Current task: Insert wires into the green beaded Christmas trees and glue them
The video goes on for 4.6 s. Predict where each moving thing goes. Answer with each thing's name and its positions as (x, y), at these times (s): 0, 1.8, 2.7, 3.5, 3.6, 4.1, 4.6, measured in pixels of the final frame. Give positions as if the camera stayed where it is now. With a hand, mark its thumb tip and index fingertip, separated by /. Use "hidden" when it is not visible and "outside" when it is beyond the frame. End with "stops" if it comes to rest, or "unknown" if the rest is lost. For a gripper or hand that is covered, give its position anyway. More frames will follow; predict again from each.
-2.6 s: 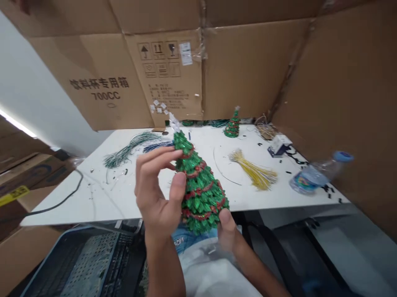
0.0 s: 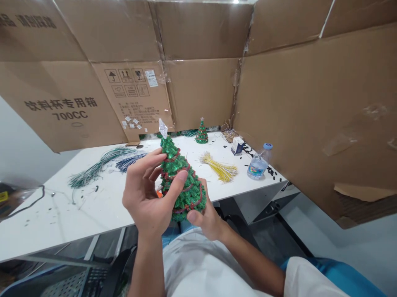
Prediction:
left hand: (185, 171)/(165, 160) (189, 177)/(175, 163) (186, 175)/(172, 162) (184, 179)/(170, 166) (184, 180)/(171, 168) (187, 180)/(177, 169) (188, 178)/(179, 169)
right hand: (185, 219)/(189, 182) (181, 219)/(182, 183) (178, 213)/(180, 190) (179, 216)/(180, 191) (179, 217)/(178, 196) (177, 221)/(177, 211) (177, 218)/(176, 213)

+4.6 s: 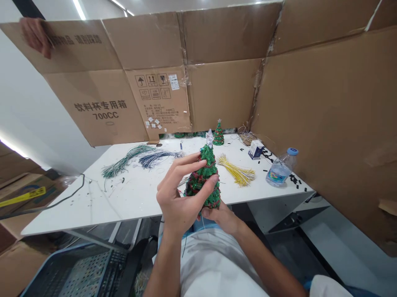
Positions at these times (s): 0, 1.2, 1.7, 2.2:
green beaded Christmas tree with red garland: (206, 180) (191, 171) (137, 178) (140, 202)
single thin green wire: hidden (209, 166) (209, 166) (201, 185)
left hand: (212, 176)/(206, 166) (184, 163)/(172, 147) (126, 167)/(128, 158) (133, 196)/(135, 167)
right hand: (199, 212)/(195, 208) (180, 198)/(199, 176) (192, 186)/(190, 181) (216, 189)/(217, 193)

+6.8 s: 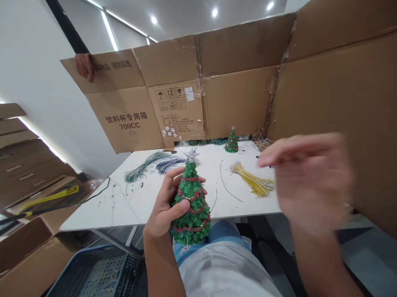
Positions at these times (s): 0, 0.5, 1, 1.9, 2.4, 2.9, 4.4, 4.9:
green beaded Christmas tree with red garland: (191, 205) (204, 200) (209, 190) (197, 203) (200, 204) (200, 203) (233, 214) (231, 212)
single thin green wire: (225, 185) (225, 185) (225, 185) (225, 182) (232, 189) (242, 182) (301, 206) (299, 221)
left hand: (187, 202)/(186, 172) (202, 196)/(199, 166) (209, 183)/(208, 164) (192, 186)/(200, 171) (198, 183)/(205, 171) (199, 183)/(206, 172) (246, 200)/(247, 194) (242, 198)/(241, 192)

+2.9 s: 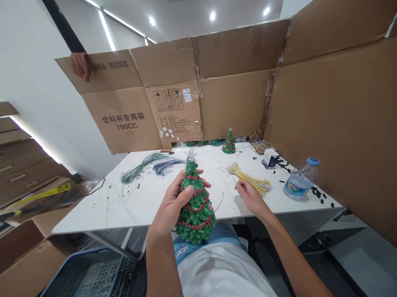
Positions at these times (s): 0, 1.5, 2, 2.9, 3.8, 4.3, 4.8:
green beaded Christmas tree with red garland: (195, 205) (228, 215) (226, 213) (227, 213) (229, 216) (226, 212) (228, 216)
single thin green wire: (238, 183) (293, 207) (290, 221) (286, 213) (291, 212) (293, 213) (289, 216)
left hand: (194, 184)/(201, 173) (241, 201)/(242, 195) (237, 199)/(236, 193) (241, 203)/(238, 197) (245, 207)/(242, 199) (239, 199)/(237, 194) (244, 206)/(241, 198)
right hand: (235, 183)/(237, 188) (263, 193)/(263, 192) (254, 200)/(251, 203) (250, 201)/(251, 198) (253, 198)/(259, 198) (257, 197)/(260, 199) (253, 199)/(258, 200)

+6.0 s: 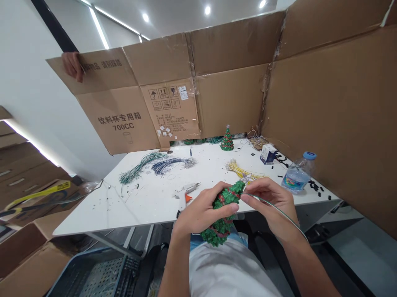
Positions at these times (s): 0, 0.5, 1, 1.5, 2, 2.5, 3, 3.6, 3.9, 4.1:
green beaded Christmas tree with red garland: (223, 213) (225, 214) (225, 214) (224, 213) (224, 214) (224, 214) (225, 215) (228, 217) (238, 220) (245, 224)
single thin green wire: (279, 211) (279, 209) (279, 210) (279, 211) (285, 214) (295, 227) (305, 225) (303, 198) (284, 183) (293, 178)
left hand: (241, 205)/(235, 199) (242, 205)/(235, 202) (243, 206)/(236, 202) (242, 206)/(236, 200) (242, 207)/(237, 201) (243, 208)/(236, 201) (243, 209)/(237, 203) (248, 209)/(246, 182) (257, 215)/(251, 185) (260, 219)/(251, 195)
right hand: (241, 196)/(246, 192) (243, 196)/(250, 192) (243, 199)/(249, 193) (245, 199)/(250, 193) (245, 199)/(252, 193) (247, 201)/(252, 196) (244, 201)/(251, 200) (240, 194)/(234, 190) (251, 191)/(239, 192) (261, 190)/(247, 197)

